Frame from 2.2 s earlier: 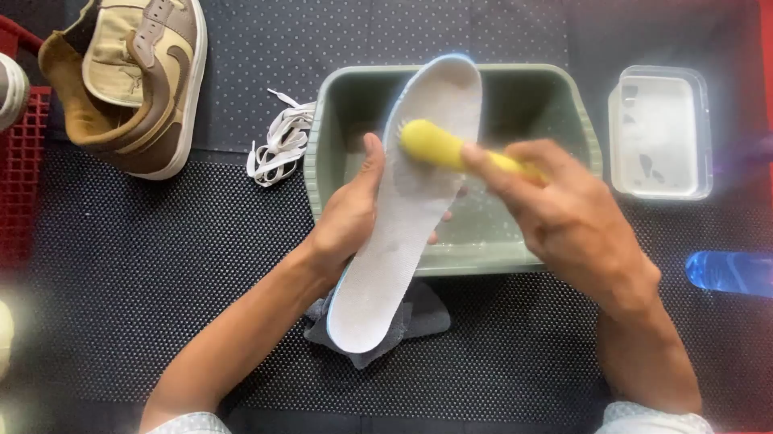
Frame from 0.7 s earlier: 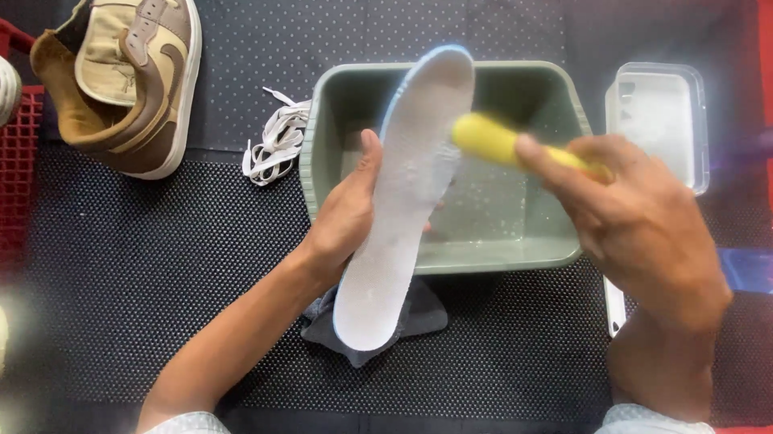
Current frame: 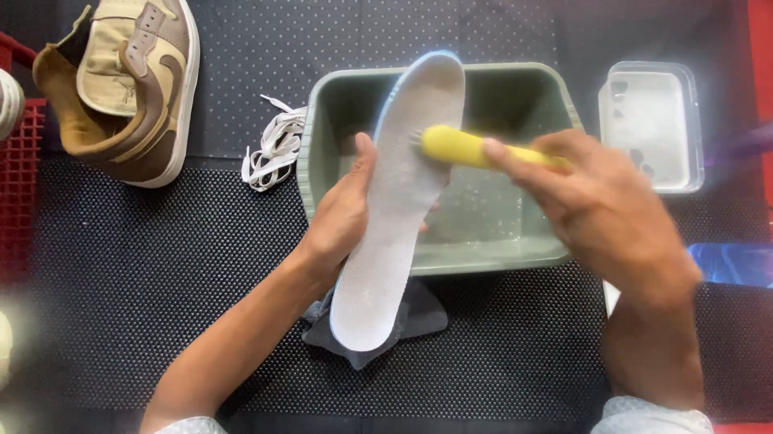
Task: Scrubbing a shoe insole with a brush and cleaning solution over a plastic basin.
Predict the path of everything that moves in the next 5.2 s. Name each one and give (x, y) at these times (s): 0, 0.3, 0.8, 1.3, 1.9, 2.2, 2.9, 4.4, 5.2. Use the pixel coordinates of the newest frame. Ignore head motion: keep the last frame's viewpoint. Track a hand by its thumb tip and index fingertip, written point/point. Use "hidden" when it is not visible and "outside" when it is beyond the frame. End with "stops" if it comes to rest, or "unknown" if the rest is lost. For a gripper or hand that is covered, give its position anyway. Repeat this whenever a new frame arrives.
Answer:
white insole with blue edge: (400, 201) (398, 196) (396, 195) (396, 191) (391, 192) (391, 186) (391, 183) (404, 166) (402, 162)
yellow scrub brush: (498, 154) (500, 154) (461, 186) (442, 204) (478, 211) (441, 206) (494, 210) (659, 126) (442, 227)
left hand: (365, 136)/(430, 163) (357, 133)/(440, 173) (351, 131)/(436, 179) (354, 130)/(433, 138) (346, 130)/(434, 143) (344, 130)/(430, 136) (346, 129)/(440, 146) (369, 130)/(439, 141) (359, 132)/(435, 144)
right hand: (525, 183)/(487, 148) (520, 190)/(501, 145) (498, 210)/(456, 180) (497, 226)/(437, 200) (532, 243)/(465, 208) (492, 236)/(435, 206) (544, 247)/(486, 205) (668, 168)/(663, 109) (493, 247)/(447, 212)

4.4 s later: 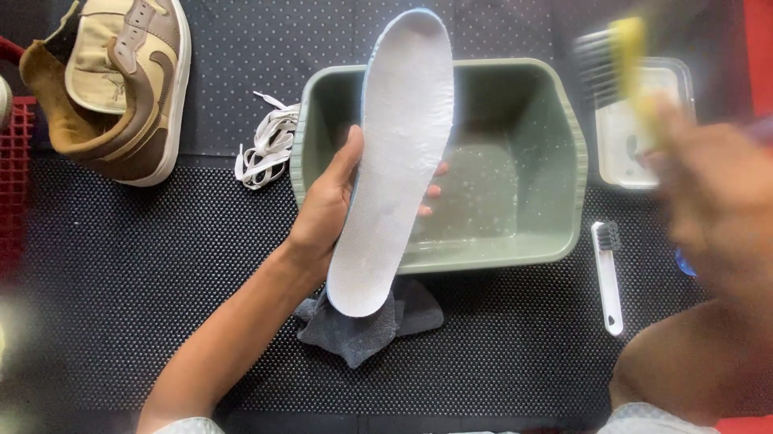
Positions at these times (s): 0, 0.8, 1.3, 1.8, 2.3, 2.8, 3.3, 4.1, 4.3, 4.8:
white insole with blue edge: (395, 164) (393, 160) (394, 161) (396, 158) (398, 161) (394, 160) (404, 164) (389, 158) (377, 154) (372, 152)
yellow scrub brush: (652, 121) (434, 225) (447, 174) (428, 193) (427, 208) (428, 202) (425, 223) (465, 186) (416, 253) (442, 265)
left hand: (358, 129)/(430, 139) (349, 130)/(427, 141) (356, 135)/(422, 166) (353, 131)/(420, 169) (353, 136)/(429, 161) (350, 133)/(422, 169) (353, 136)/(417, 155) (338, 130)/(412, 152) (321, 127)/(408, 129) (313, 128)/(403, 134)
right hand: (661, 163)/(656, 103) (486, 245)/(439, 211) (480, 219)/(446, 169) (441, 241)/(434, 175) (443, 251)/(434, 187) (447, 247)/(440, 181) (447, 273)/(434, 207) (476, 246)/(471, 176) (438, 300)/(426, 231) (464, 309)/(449, 238)

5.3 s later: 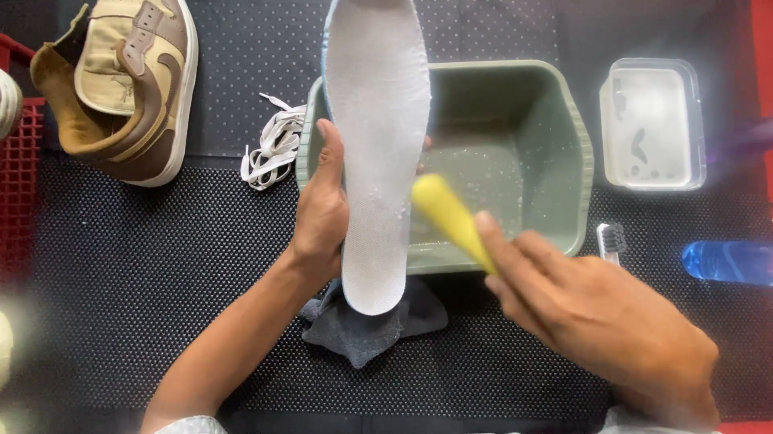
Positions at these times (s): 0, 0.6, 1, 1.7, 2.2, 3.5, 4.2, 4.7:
white insole with blue edge: (380, 147) (396, 157) (394, 158) (415, 189) (406, 199) (386, 169) (385, 163) (378, 157)
yellow scrub brush: (475, 244) (469, 201) (435, 249) (467, 188) (455, 197) (413, 273) (435, 230) (423, 243)
left hand: (324, 129)/(403, 125) (345, 134)/(411, 157) (346, 130)/(430, 145) (385, 143)/(438, 187) (378, 135)/(444, 158) (332, 122)/(423, 125) (330, 122)/(426, 125) (320, 117)/(416, 118)
right hand: (491, 289)/(476, 219) (470, 247)/(476, 177) (458, 286)/(446, 222) (463, 224)/(473, 154) (452, 232)/(454, 169) (435, 314)/(414, 246) (444, 281)/(436, 211) (439, 294)/(427, 224)

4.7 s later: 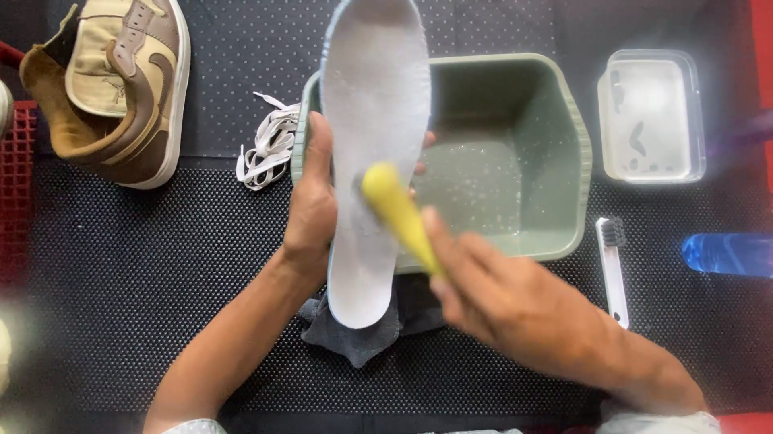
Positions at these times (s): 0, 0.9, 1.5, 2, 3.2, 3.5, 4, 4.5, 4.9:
white insole with blue edge: (373, 158) (374, 163) (373, 159) (372, 154) (378, 165) (378, 170) (388, 175) (395, 186) (398, 182)
yellow scrub brush: (420, 244) (469, 200) (425, 223) (429, 232) (501, 215) (456, 219) (471, 218) (469, 213) (451, 201)
left hand: (313, 118)/(412, 117) (318, 121)/(412, 120) (312, 122)/(409, 122) (310, 120)/(403, 113) (326, 118)/(412, 120) (330, 121)/(409, 118) (341, 124)/(416, 127) (355, 127)/(428, 147) (356, 127)/(429, 144)
right hand: (436, 295)/(424, 225) (497, 240)/(472, 182) (469, 262)/(438, 207) (475, 267)/(437, 214) (536, 255)/(494, 209) (498, 258)/(455, 212) (515, 254)/(470, 207) (516, 252)/(471, 204) (495, 232)/(459, 192)

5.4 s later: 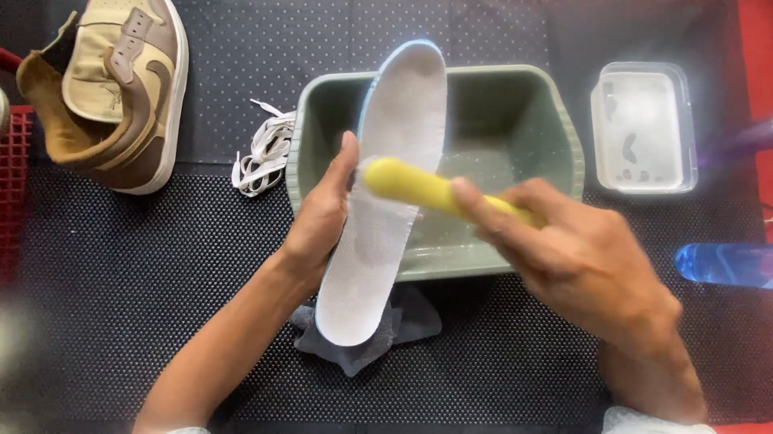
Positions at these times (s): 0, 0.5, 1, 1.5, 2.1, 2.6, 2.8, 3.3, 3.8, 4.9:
white insole with blue edge: (385, 194) (387, 188) (391, 193) (396, 195) (394, 198) (389, 204) (393, 202) (371, 176) (372, 138) (383, 126)
yellow scrub brush: (459, 199) (481, 184) (488, 186) (471, 181) (492, 163) (497, 135) (533, 118) (476, 170) (482, 155) (693, 143)
left hand: (352, 136)/(423, 168) (348, 134)/(422, 160) (350, 135)/(429, 170) (352, 140)/(420, 164) (359, 142)/(418, 165) (365, 142)/(415, 167) (366, 140)/(415, 164) (332, 141)/(402, 140) (329, 136)/(401, 126) (348, 135)/(406, 125)
right hand: (493, 230)/(463, 191) (512, 225)/(487, 183) (517, 226)/(494, 179) (502, 214)/(478, 173) (511, 197)/(490, 153) (506, 168)/(496, 123) (537, 147)/(533, 101) (497, 203)/(485, 148) (498, 194)/(499, 138) (686, 179)/(717, 124)

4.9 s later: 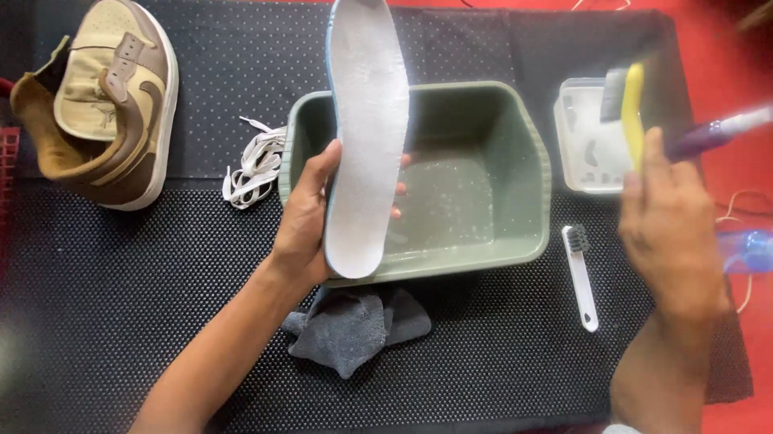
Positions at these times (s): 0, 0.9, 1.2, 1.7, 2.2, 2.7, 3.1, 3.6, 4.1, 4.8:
white insole with blue edge: (370, 137) (365, 128) (353, 116) (359, 118) (347, 118) (357, 125) (356, 127) (354, 124) (357, 126) (372, 129)
yellow scrub brush: (635, 145) (473, 203) (389, 182) (402, 185) (551, 214) (566, 291) (549, 299) stops
blue spray bottle: (745, 252) (745, 252) (745, 252) (745, 252) (745, 252) (745, 252) (745, 252) (719, 313) (473, 354) (484, 277)
left hand: (339, 145)/(390, 137) (326, 142)/(385, 135) (315, 139)/(376, 138) (317, 132)/(376, 119) (308, 135)/(368, 117) (319, 137)/(376, 117) (316, 140)/(376, 120) (313, 142)/(378, 124) (317, 144)/(377, 126) (331, 147)/(385, 134)
right hand: (635, 177)/(655, 129) (567, 227)/(553, 174) (433, 222)/(423, 171) (423, 245)/(419, 191) (586, 249)/(579, 210) (570, 289)/(575, 269) (707, 253)/(748, 272) (772, 282)/(744, 275) (459, 374)/(449, 281) (461, 284)/(457, 205)

